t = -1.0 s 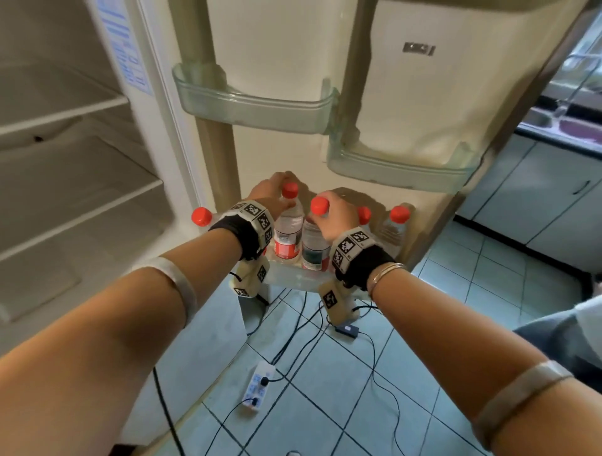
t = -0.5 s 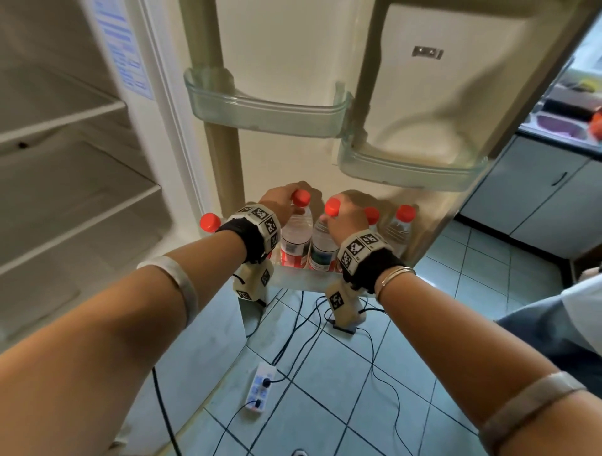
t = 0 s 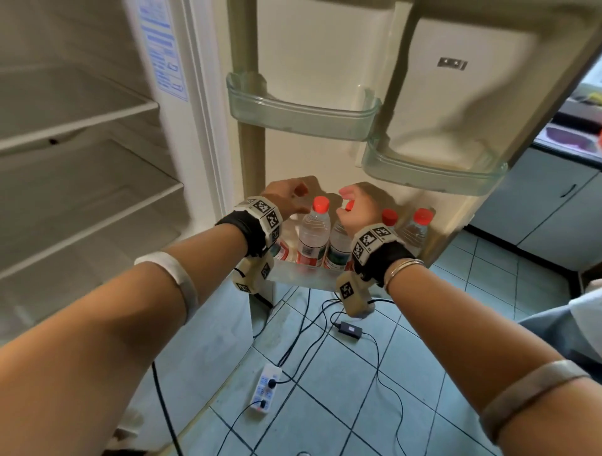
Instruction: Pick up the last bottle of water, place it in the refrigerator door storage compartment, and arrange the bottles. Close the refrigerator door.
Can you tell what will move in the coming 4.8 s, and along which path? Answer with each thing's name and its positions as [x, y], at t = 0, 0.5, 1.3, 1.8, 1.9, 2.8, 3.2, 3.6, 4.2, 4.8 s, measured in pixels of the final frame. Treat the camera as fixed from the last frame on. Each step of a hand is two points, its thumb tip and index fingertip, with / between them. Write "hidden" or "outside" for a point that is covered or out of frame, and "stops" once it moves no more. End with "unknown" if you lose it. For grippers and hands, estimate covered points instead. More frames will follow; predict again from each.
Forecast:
red-capped water bottle, green and white label: [279, 250] [254, 248] [287, 229] [296, 238] [296, 238] [296, 238] [296, 238] [296, 238] hidden hidden
refrigerator door: [376, 141] [376, 141] [376, 141] [376, 141] [376, 141] [368, 140] [376, 147] [391, 187] [409, 331] [76, 307]
left hand: [310, 212]/[306, 194] [242, 221]/[250, 211] [282, 204]/[291, 193] [298, 209]/[298, 185] [301, 213]/[301, 190] [328, 221]/[326, 202] [323, 240]/[316, 219] [309, 305]/[299, 277] [166, 453]/[155, 408] outside
right hand: [342, 209]/[341, 194] [341, 205]/[339, 196] [348, 212]/[338, 201] [360, 207]/[354, 193] [368, 212]/[364, 199] [487, 193]/[512, 160] [490, 196]/[515, 171] [509, 242]/[522, 223] outside/[432, 327] outside

